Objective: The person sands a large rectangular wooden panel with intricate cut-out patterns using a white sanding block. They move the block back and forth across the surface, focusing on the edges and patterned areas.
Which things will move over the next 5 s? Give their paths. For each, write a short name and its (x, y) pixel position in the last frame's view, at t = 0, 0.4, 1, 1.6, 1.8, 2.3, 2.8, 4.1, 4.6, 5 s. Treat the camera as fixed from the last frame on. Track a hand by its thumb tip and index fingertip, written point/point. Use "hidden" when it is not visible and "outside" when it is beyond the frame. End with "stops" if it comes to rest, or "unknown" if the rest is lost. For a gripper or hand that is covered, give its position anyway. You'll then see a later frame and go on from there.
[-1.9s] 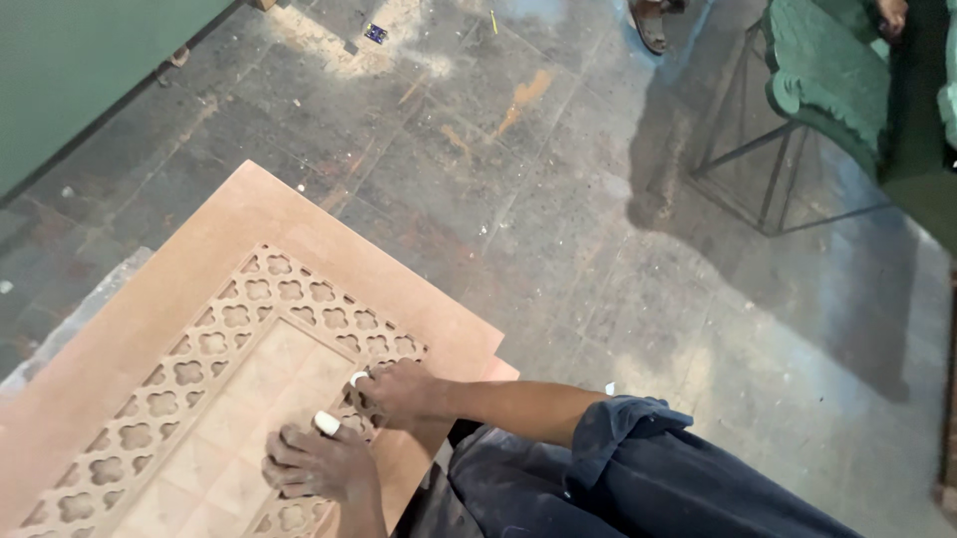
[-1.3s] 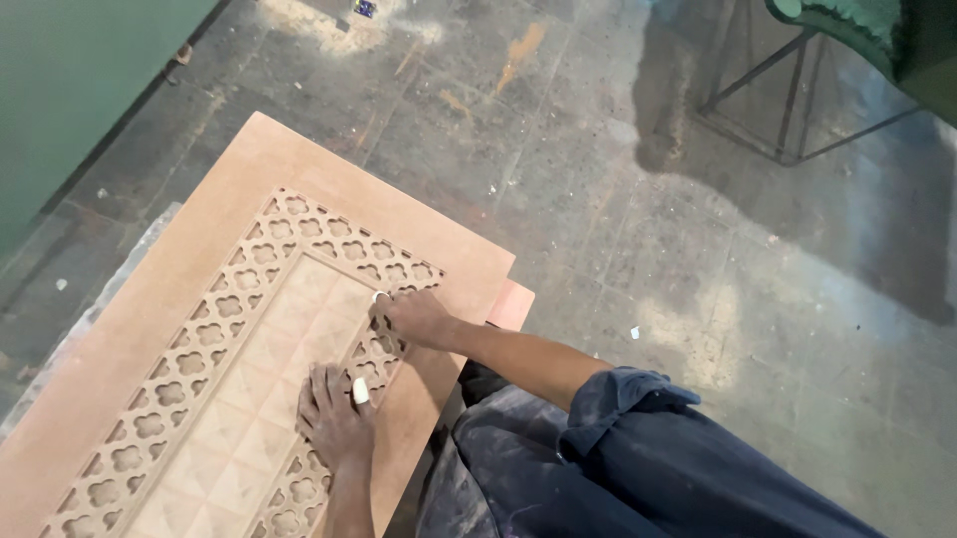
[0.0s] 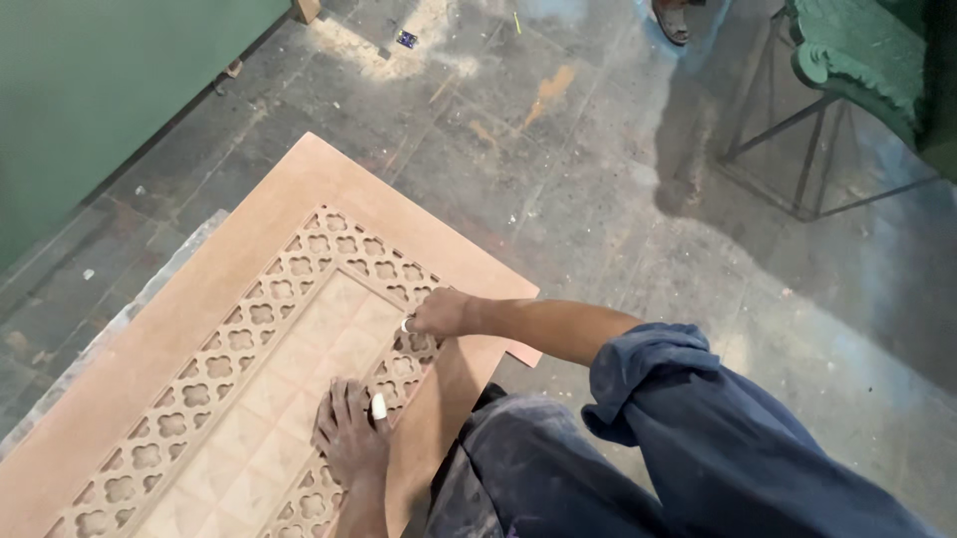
left hand: (377, 400)/(353, 381) (391, 396)/(367, 375) (400, 383)/(372, 362) (403, 384)/(373, 364) (398, 381)/(369, 363) (401, 381)/(374, 362) (408, 383)/(378, 363) (407, 384)/(380, 366) (411, 394)/(387, 364) (419, 384)/(389, 364)
right hand: (428, 325)/(423, 324) (443, 325)/(427, 313) (470, 280)/(462, 284) (443, 334)/(434, 326) (439, 323)/(432, 321) (443, 323)/(440, 318) (443, 324)/(432, 316) (434, 350)/(432, 348) (430, 348)/(422, 344) (451, 335)/(440, 340)

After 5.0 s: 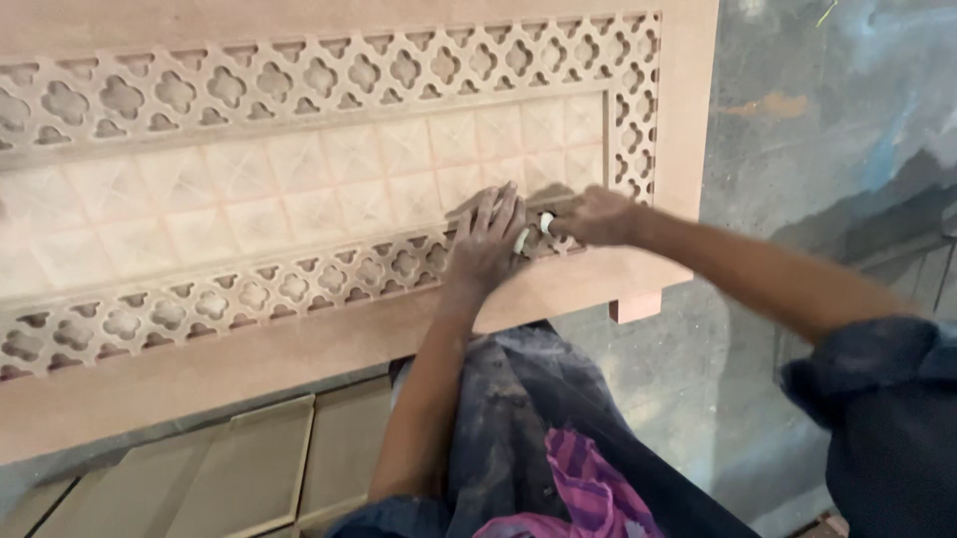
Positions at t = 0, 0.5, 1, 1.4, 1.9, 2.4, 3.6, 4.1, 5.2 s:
small folded gray sandpaper piece: hidden hidden (591, 200) (523, 212) (512, 213) (534, 231) (579, 209) (576, 213) (550, 224)
left hand: (522, 240)/(522, 199) (520, 238)/(524, 201) (501, 237)/(502, 188) (482, 239)/(472, 201) (482, 236)/(475, 196) (515, 246)/(526, 235) (560, 229)/(571, 204) (562, 223)/(564, 203) (538, 239)/(548, 217)
right hand: (572, 230)/(559, 224) (582, 231)/(574, 229) (608, 205)/(597, 201) (532, 218)/(529, 214) (521, 223)/(524, 221) (544, 241)/(548, 214) (591, 232)/(595, 217) (581, 244)/(596, 213) (560, 240)/(549, 234)

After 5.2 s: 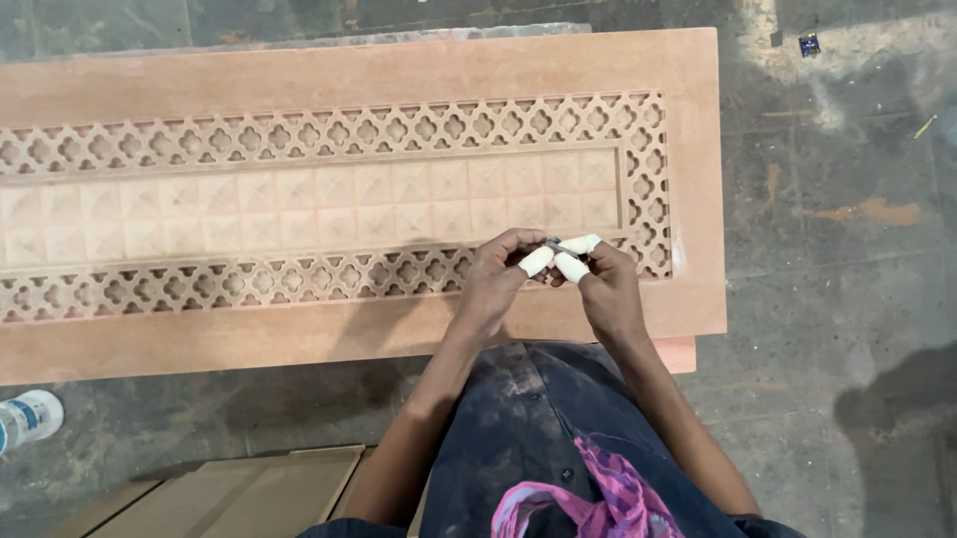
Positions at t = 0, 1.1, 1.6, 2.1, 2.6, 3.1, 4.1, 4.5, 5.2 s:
small folded gray sandpaper piece: (553, 245) (529, 244) (539, 240) (539, 242) (540, 244) (531, 243) (433, 288) (374, 314) (557, 29)
left hand: (544, 257)/(552, 241) (488, 232)/(449, 209) (494, 230)/(455, 206) (499, 228)/(460, 204) (502, 232)/(462, 205) (498, 226)/(469, 202) (400, 330)/(341, 333) (410, 356)/(364, 382) (560, 52)/(542, 48)
right hand: (561, 258)/(553, 254) (539, 258)/(540, 257) (550, 262)/(543, 253) (557, 264)/(549, 252) (558, 261)/(548, 251) (540, 258)/(537, 257) (425, 264)/(404, 257) (386, 308)/(378, 318) (579, 0)/outside

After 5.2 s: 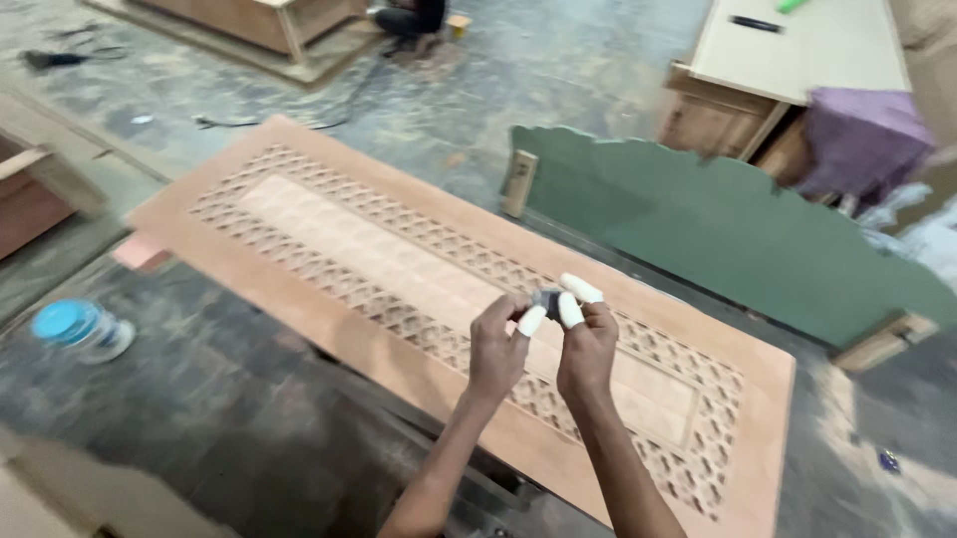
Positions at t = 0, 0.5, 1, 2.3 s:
small folded gray sandpaper piece: (547, 303) (636, 290) (666, 293) (668, 319)
left hand: (539, 310)/(532, 305) (616, 301)/(628, 273) (632, 313)/(654, 298) (643, 317)/(654, 284)
right hand: (567, 299)/(564, 281) (637, 310)/(667, 276) (658, 311)/(695, 285) (701, 325)/(724, 293)

